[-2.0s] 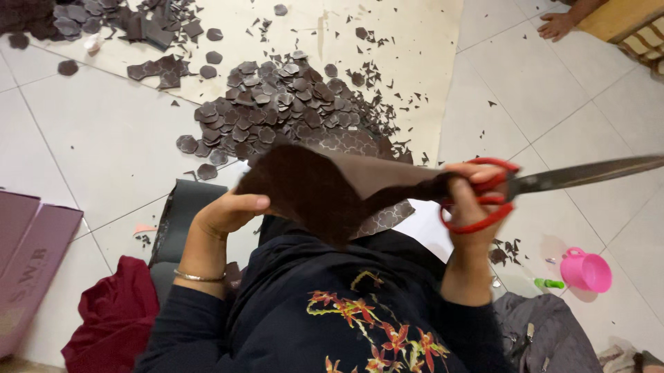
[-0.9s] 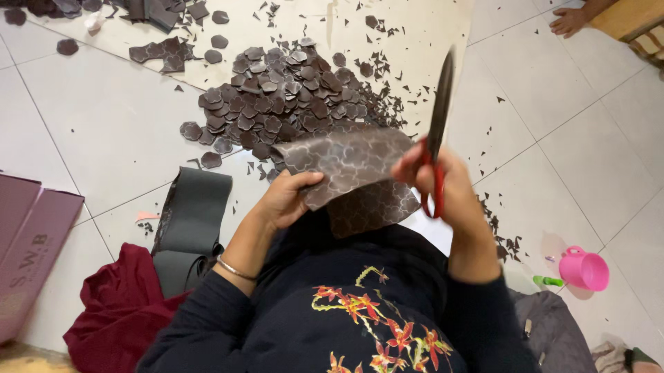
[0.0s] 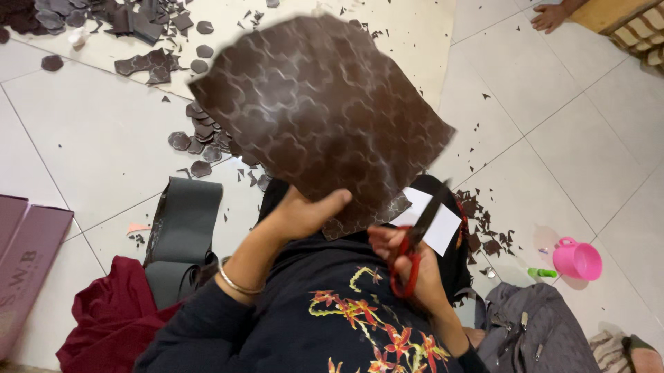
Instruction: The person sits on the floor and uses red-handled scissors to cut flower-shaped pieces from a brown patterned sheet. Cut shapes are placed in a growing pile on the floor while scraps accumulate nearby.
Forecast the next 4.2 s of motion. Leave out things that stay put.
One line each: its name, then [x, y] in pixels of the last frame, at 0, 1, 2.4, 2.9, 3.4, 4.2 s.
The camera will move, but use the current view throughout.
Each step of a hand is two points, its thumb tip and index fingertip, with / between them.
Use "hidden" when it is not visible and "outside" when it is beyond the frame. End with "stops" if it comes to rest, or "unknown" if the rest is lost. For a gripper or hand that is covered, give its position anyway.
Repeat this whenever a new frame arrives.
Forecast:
red-handled scissors: [415, 236] [388, 214] [385, 256] [385, 258] [385, 259] [389, 265]
brown flower-patterned sheet: [322, 119] [338, 175] [345, 140] [354, 147] stops
left hand: [346, 198]/[350, 167] [340, 208]/[329, 189] [339, 184]/[325, 111] [351, 202]/[333, 116] [349, 205]/[327, 119] [352, 213]/[330, 129]
right hand: [394, 258]/[393, 244] [363, 226]/[368, 228] [391, 292]/[374, 270] [397, 303]/[376, 276] [400, 303]/[376, 275] [412, 308]/[390, 289]

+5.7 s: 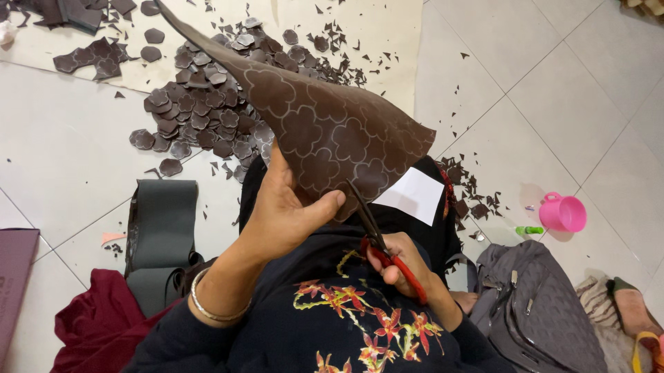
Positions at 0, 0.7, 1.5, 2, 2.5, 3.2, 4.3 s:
brown flower-patterned sheet: [324, 126] [320, 124] [330, 129] [333, 136] stops
left hand: [338, 199]/[313, 123] [340, 202]/[317, 127] [349, 209]/[328, 131] [344, 181]/[323, 129] [346, 186]/[322, 132] [348, 193]/[335, 140] [345, 189]/[335, 141]
right hand: [396, 280]/[382, 267] [397, 277]/[376, 270] [397, 279]/[370, 266] [388, 280]/[366, 264] [391, 281]/[376, 269] [395, 282]/[382, 270] [407, 277]/[381, 274]

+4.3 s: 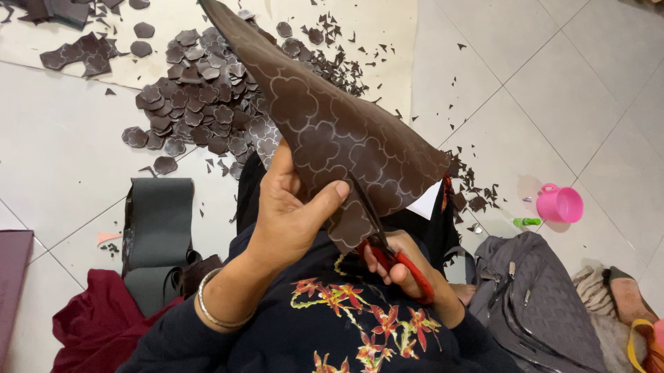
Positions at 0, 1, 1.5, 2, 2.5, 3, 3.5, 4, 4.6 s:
red-handled scissors: [380, 237] [377, 236] [376, 234] [382, 241] [386, 250] [388, 252] [391, 248] [376, 232] [386, 243]
brown flower-patterned sheet: [334, 133] [334, 132] [333, 130] [332, 132] [339, 131] [340, 135] [346, 139] [347, 138] [348, 133]
left hand: [342, 185]/[332, 137] [346, 191]/[333, 142] [343, 190]/[328, 136] [345, 180]/[330, 134] [348, 184]/[335, 140] [349, 188]/[338, 145] [355, 194]/[344, 148] [352, 194]/[346, 141] [347, 179]/[345, 149]
right hand: [406, 272]/[380, 268] [399, 269]/[380, 268] [393, 268]/[374, 264] [391, 267]/[370, 258] [389, 266]/[363, 257] [392, 266]/[361, 259] [393, 264]/[360, 252] [379, 260]/[357, 235] [390, 267]/[364, 250]

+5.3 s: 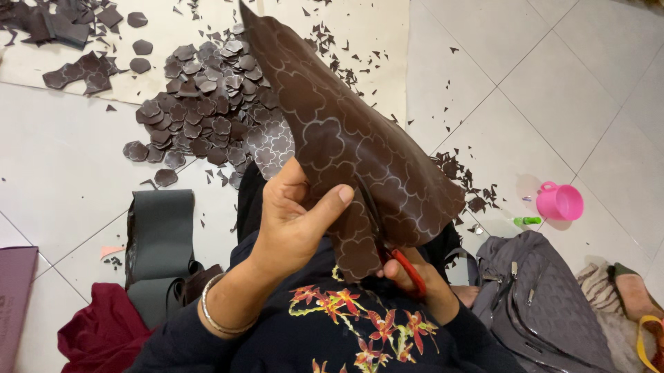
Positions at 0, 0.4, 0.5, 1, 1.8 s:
red-handled scissors: [385, 245] [385, 243] [385, 243] [382, 240] [399, 253]
brown flower-patterned sheet: [344, 145] [346, 144] [346, 145] [341, 143] [337, 131]
right hand: [396, 265]/[376, 266] [395, 268]/[371, 261] [400, 270]/[369, 245] [390, 264]/[360, 243] [413, 262]/[365, 253]

